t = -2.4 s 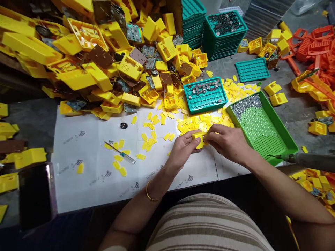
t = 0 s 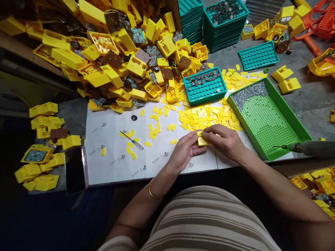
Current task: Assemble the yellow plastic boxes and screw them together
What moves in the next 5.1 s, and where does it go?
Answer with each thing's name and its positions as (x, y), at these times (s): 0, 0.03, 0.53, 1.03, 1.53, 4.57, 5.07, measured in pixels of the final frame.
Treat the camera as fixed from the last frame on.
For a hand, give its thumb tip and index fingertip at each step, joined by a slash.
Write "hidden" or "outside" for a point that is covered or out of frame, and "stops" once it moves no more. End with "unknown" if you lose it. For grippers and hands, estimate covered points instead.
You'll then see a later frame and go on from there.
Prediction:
yellow plastic box: (203, 139) (203, 140) (203, 139) (217, 141) (242, 149) (143, 191) hidden
grey electric screwdriver: (314, 149) (314, 149) (314, 149) (314, 149) outside hidden hidden
small yellow battery cover: (203, 137) (203, 137) (203, 137) (219, 139) (243, 147) hidden hidden
left hand: (200, 135)/(205, 133) (200, 135)/(205, 133) (203, 137)/(203, 131) (218, 137)/(218, 135) (247, 146)/(244, 144) (151, 181)/(152, 181) (104, 119)/(106, 117)
right hand: (207, 137)/(202, 136) (207, 137)/(201, 137) (206, 139)/(208, 135) (316, 167)/outside outside unknown

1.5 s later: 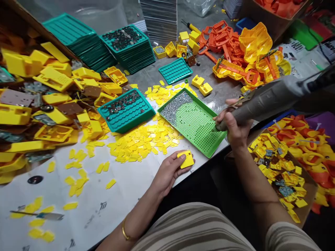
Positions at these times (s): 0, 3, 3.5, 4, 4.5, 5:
yellow plastic box: (185, 159) outside hidden hidden hidden hidden
yellow plastic box: hidden hidden hidden outside (98, 191) (150, 189)
grey electric screwdriver: (267, 101) hidden hidden hidden (215, 141) (215, 141)
small wired circuit board: hidden hidden hidden hidden (117, 180) (165, 176)
left hand: (187, 155)/(188, 152) (104, 248)/(109, 245) outside outside (70, 202)/(106, 174) (153, 191)/(158, 180)

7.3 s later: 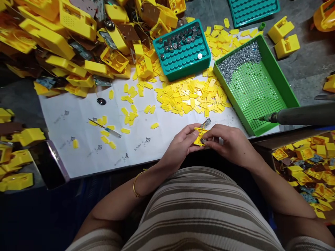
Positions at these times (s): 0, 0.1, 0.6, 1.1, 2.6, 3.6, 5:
yellow plastic box: (199, 137) (200, 137) (196, 138) stops
small wired circuit board: (206, 124) (206, 124) (199, 124) (197, 128) (205, 134) (198, 146) (196, 143)
left hand: (200, 132)/(203, 128) (202, 134)/(202, 128) (207, 144)/(199, 129) (205, 145)/(202, 132) (200, 138)/(199, 132) (195, 140)/(197, 126) (199, 149)/(199, 130)
right hand: (207, 143)/(203, 140) (206, 143)/(202, 141) (214, 139)/(205, 132) (208, 130)/(206, 116) (206, 140)/(204, 135) (207, 149)/(196, 144) (203, 146)/(198, 141)

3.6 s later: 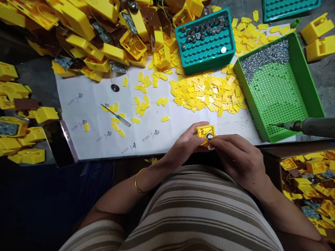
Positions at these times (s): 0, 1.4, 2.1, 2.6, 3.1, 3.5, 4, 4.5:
yellow plastic box: (206, 134) (206, 136) (204, 142) (205, 140) (206, 134) (207, 132) (203, 132) (217, 134)
grey electric screwdriver: (317, 127) (317, 127) (317, 127) (317, 127) (317, 127) (317, 127) (317, 127) outside
small wired circuit board: (210, 146) (208, 142) (205, 143) (203, 141) (205, 136) (207, 134) (203, 133) (217, 134)
left hand: (207, 139)/(209, 125) (211, 148)/(211, 128) (206, 152)/(215, 137) (210, 141)/(214, 135) (211, 138)/(211, 128) (212, 135)/(210, 125) (211, 131)/(209, 126) (225, 131)/(221, 127)
right hand: (219, 150)/(209, 143) (215, 146)/(211, 140) (213, 146)/(205, 140) (213, 142)/(209, 141) (212, 140)/(210, 135) (214, 135)/(212, 133) (212, 138)/(207, 132) outside

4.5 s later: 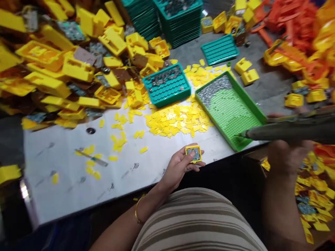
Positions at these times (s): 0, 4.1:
yellow plastic box: (193, 154) (192, 146)
left hand: (198, 151)/(197, 146) (195, 153)/(196, 137)
right hand: (265, 132)/(262, 117) (203, 108)/(197, 102)

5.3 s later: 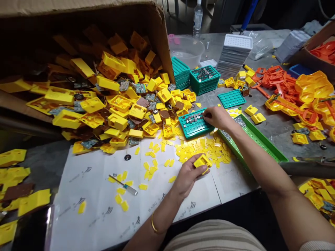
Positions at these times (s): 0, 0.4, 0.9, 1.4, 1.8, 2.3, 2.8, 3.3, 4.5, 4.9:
yellow plastic box: (202, 164) (192, 154) (192, 159) (196, 160) (195, 159) (192, 158) (189, 156) (190, 156) (194, 155) (201, 157)
left hand: (209, 165)/(203, 154) (195, 155)/(192, 147) (197, 157)/(196, 150) (199, 159)/(199, 152) (199, 160)/(199, 151) (195, 156)/(193, 151) (194, 155)/(193, 149) (196, 156)/(194, 150) (195, 155)/(193, 147) (203, 160)/(196, 149)
right hand: (207, 117)/(203, 117) (199, 150)/(198, 148) (197, 154)/(196, 156) (200, 156)/(200, 157) (198, 156)/(196, 153) (202, 116)/(199, 116) (196, 153)/(196, 153) (196, 156)/(198, 158) (203, 159)/(202, 154) (206, 161)/(205, 155)

